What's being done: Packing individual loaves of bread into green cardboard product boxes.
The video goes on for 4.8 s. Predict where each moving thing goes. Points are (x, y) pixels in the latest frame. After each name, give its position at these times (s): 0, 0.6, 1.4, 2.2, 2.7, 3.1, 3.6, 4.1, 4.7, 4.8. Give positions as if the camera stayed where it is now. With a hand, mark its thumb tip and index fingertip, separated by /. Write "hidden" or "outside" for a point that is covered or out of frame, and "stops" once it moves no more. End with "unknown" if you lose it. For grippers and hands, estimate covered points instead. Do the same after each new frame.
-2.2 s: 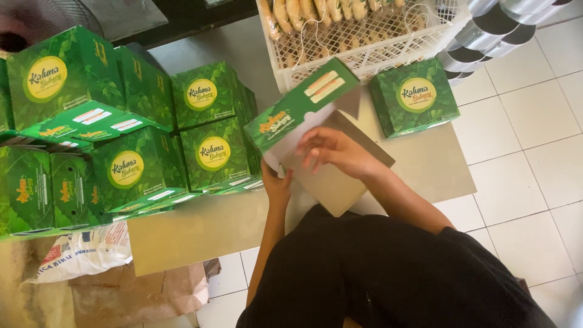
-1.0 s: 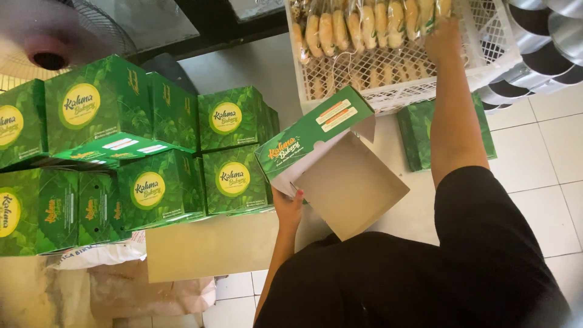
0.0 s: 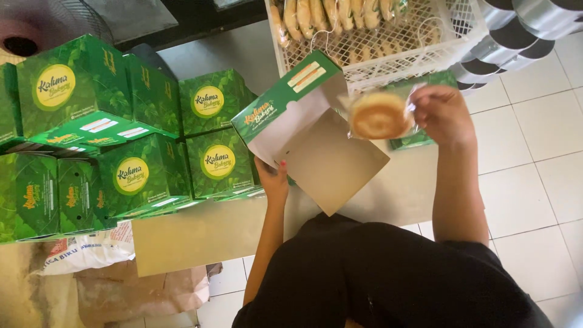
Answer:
green cardboard bakery box: (310, 132) (310, 133) (325, 160) (386, 123) (437, 104) stops
wrapped round bread: (380, 117) (318, 159) hidden hidden hidden hidden hidden hidden hidden hidden
green cardboard bakery box: hidden hidden (308, 145) (308, 145) (308, 145) (308, 145) (312, 148) (328, 160) (335, 161) (329, 161)
left hand: (284, 160)/(261, 147) (284, 160)/(262, 146) (283, 173)/(270, 156) (289, 175)/(279, 164) (292, 176)/(279, 164) (290, 177)/(276, 165) (289, 173)/(284, 169) (300, 181)/(287, 170) (313, 189)/(284, 160) (307, 184)/(281, 161)
right hand: (425, 96)/(421, 94) (354, 134)/(355, 119) (368, 135)/(361, 126) (431, 121)/(425, 115) (474, 97)/(473, 96) (472, 100)/(483, 95) (347, 156)/(351, 146) (368, 156)/(368, 148) (331, 145)/(327, 133) (321, 143)/(317, 132)

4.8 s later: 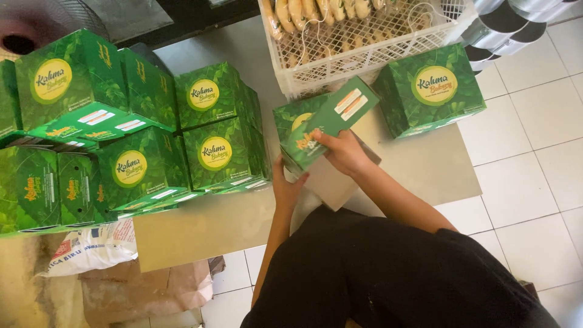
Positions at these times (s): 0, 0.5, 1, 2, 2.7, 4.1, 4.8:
green cardboard bakery box: (330, 138) (317, 138) (313, 129) (310, 132) (311, 133) (336, 154) (412, 107)
wrapped round bread: hidden hidden outside (389, 125) (319, 158) hidden hidden
left hand: (308, 175)/(283, 153) (297, 160)/(276, 147) (295, 156)/(277, 143) (291, 152)/(269, 139) (292, 151)/(270, 138) (314, 179)/(298, 165) (301, 168)/(305, 157)
right hand: (321, 132)/(317, 121) (369, 83)/(357, 90) (374, 6)/outside (412, 89)/(408, 82) (350, 114)/(353, 98) (369, 140)/(369, 130) (469, 116)/(462, 101)

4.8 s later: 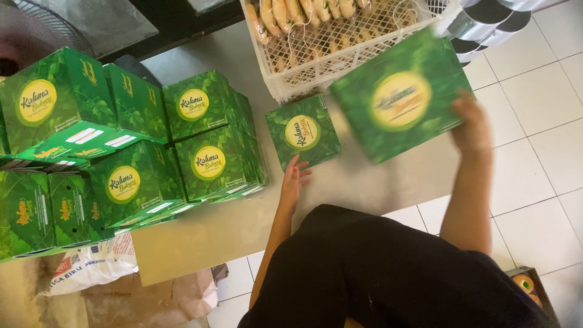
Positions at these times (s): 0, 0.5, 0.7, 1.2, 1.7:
green cardboard bakery box: (401, 98) (441, 70) stops
green cardboard bakery box: (302, 132) (302, 132) (302, 132) (302, 132) (306, 165)
left hand: (294, 167)/(298, 155) (293, 172)/(294, 162) (294, 173)/(293, 164) (288, 174)/(275, 166) (289, 186)/(287, 193)
right hand: (458, 103)/(451, 89) (486, 69)/(492, 64) (486, 65)/(496, 61) (338, 128)/(349, 113) (340, 159)/(345, 157)

